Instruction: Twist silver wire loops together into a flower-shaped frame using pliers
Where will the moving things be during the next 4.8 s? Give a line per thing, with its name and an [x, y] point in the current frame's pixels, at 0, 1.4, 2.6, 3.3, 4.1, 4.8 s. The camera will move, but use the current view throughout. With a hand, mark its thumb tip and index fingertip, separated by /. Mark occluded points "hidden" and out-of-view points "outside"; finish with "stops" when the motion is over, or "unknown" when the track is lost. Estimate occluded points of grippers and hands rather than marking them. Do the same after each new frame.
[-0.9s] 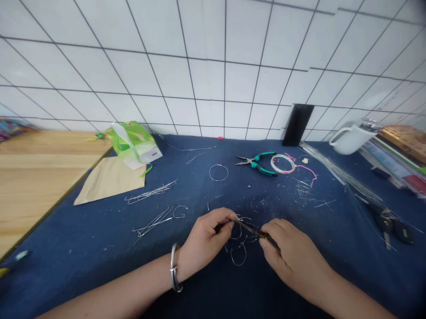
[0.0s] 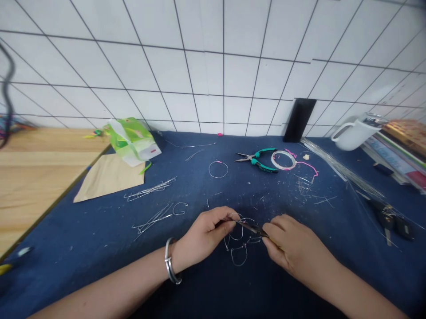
silver wire flower frame: [240, 238] [243, 249] [239, 270] [238, 232] [240, 247] [240, 248]
yellow-handled pliers: [264, 234] [266, 232] [268, 238] [290, 239] [270, 252] [268, 252]
left hand: [234, 222]/[241, 224] [236, 228]/[238, 229] [238, 239]/[240, 242] [230, 220]/[236, 220] [232, 232]/[242, 231] [234, 230]/[241, 231]
right hand: [268, 238]/[268, 240] [266, 235]/[263, 227] [266, 241]/[263, 232] [286, 246]/[284, 242] [265, 259]/[270, 266] [265, 258]/[267, 264]

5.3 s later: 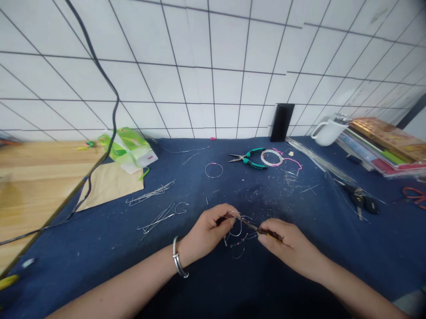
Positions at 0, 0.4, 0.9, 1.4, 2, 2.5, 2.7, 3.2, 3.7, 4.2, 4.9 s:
yellow-handled pliers: [264, 232] [263, 233] [264, 234] [266, 240] [266, 242] [268, 246] [267, 242] [268, 240] [278, 219] [283, 220] [283, 220]
left hand: [235, 220]/[240, 219] [234, 221]/[240, 222] [236, 220]/[241, 223] [235, 224]/[242, 230] [236, 223]/[243, 225] [237, 223]/[241, 226] [237, 223]/[241, 227] [235, 220]/[239, 224] [233, 215]/[238, 215] [235, 218]/[239, 219] [238, 222]/[240, 224]
right hand: [262, 236]/[265, 243] [262, 236]/[266, 247] [263, 238]/[267, 248] [266, 244]/[265, 246] [265, 245]/[266, 257] [266, 242]/[264, 255] [264, 241]/[268, 254] [269, 245]/[270, 256] [272, 224]/[273, 210] [245, 221]/[246, 227] [248, 221]/[244, 227]

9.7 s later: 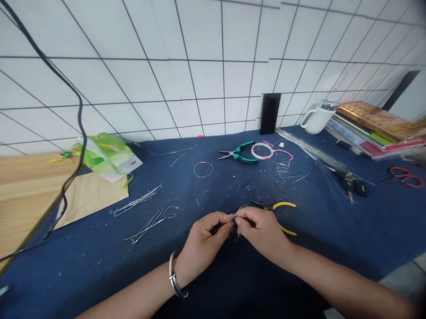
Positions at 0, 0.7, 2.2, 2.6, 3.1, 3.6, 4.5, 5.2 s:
silver wire flower frame: [237, 224] [237, 224] [237, 228] [236, 228] [235, 231] [237, 232] [237, 233] [242, 240]
yellow-handled pliers: [276, 213] [276, 213] [277, 213] [275, 230] [258, 230] [260, 230] [262, 229] [265, 230]
left hand: [233, 223]/[236, 228] [232, 223]/[235, 226] [226, 221]/[231, 217] [227, 221]/[231, 217] [224, 223]/[231, 218] [225, 224]/[233, 220] [226, 227]/[235, 222] [230, 229]/[240, 225]
right hand: [241, 219]/[241, 230] [240, 220]/[238, 228] [285, 217]/[278, 207] [276, 238]/[269, 229] [256, 236]/[255, 229] [260, 234]/[263, 235] [261, 233]/[264, 231] [264, 233]/[262, 229]

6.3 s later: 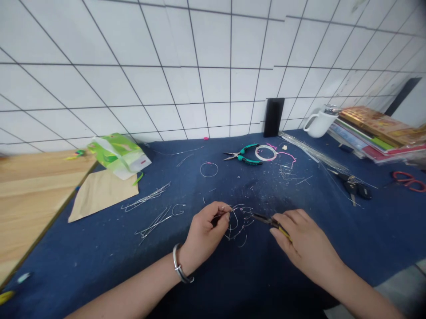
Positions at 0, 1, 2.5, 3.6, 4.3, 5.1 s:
silver wire flower frame: [238, 223] [236, 218] [217, 192] [217, 194] [224, 202] [224, 207]
yellow-handled pliers: [275, 224] [280, 213] [280, 213] [280, 213] [277, 213] [247, 205]
left hand: [227, 215]/[231, 212] [232, 215]/[234, 215] [212, 194]/[213, 197] [213, 192]/[214, 193] [214, 198]/[215, 198] [215, 199]/[215, 202]
right hand: [276, 230]/[273, 218] [242, 215]/[237, 213] [221, 190]/[214, 194] [220, 191]/[216, 195] [285, 222]/[275, 207] [244, 212]/[248, 205]

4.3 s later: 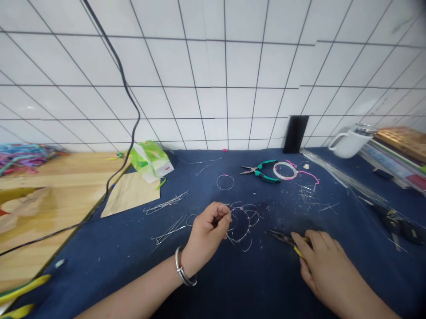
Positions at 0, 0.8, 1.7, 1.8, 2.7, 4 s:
silver wire flower frame: [240, 223] [238, 228] [241, 230] stops
yellow-handled pliers: [295, 243] [263, 229] stops
right hand: [305, 256]/[293, 236] [259, 238]/[264, 230] [261, 236]/[261, 231] [261, 237]/[260, 231] [259, 237]/[262, 231] [261, 234]/[265, 232]

